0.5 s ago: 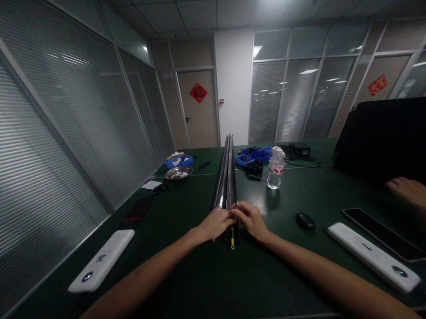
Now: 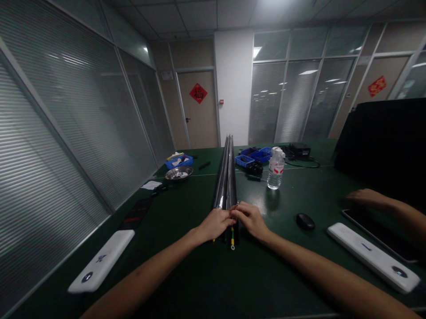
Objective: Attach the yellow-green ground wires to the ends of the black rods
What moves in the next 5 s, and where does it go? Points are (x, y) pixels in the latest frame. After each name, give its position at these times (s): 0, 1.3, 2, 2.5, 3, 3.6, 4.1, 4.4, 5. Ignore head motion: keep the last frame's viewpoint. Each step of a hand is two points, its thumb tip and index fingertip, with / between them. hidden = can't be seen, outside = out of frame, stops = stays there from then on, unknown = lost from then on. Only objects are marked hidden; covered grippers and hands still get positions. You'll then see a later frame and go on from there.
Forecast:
left hand: (235, 221)/(235, 226) (237, 221)/(238, 222) (236, 220)/(241, 219) (234, 219)/(238, 221) stops

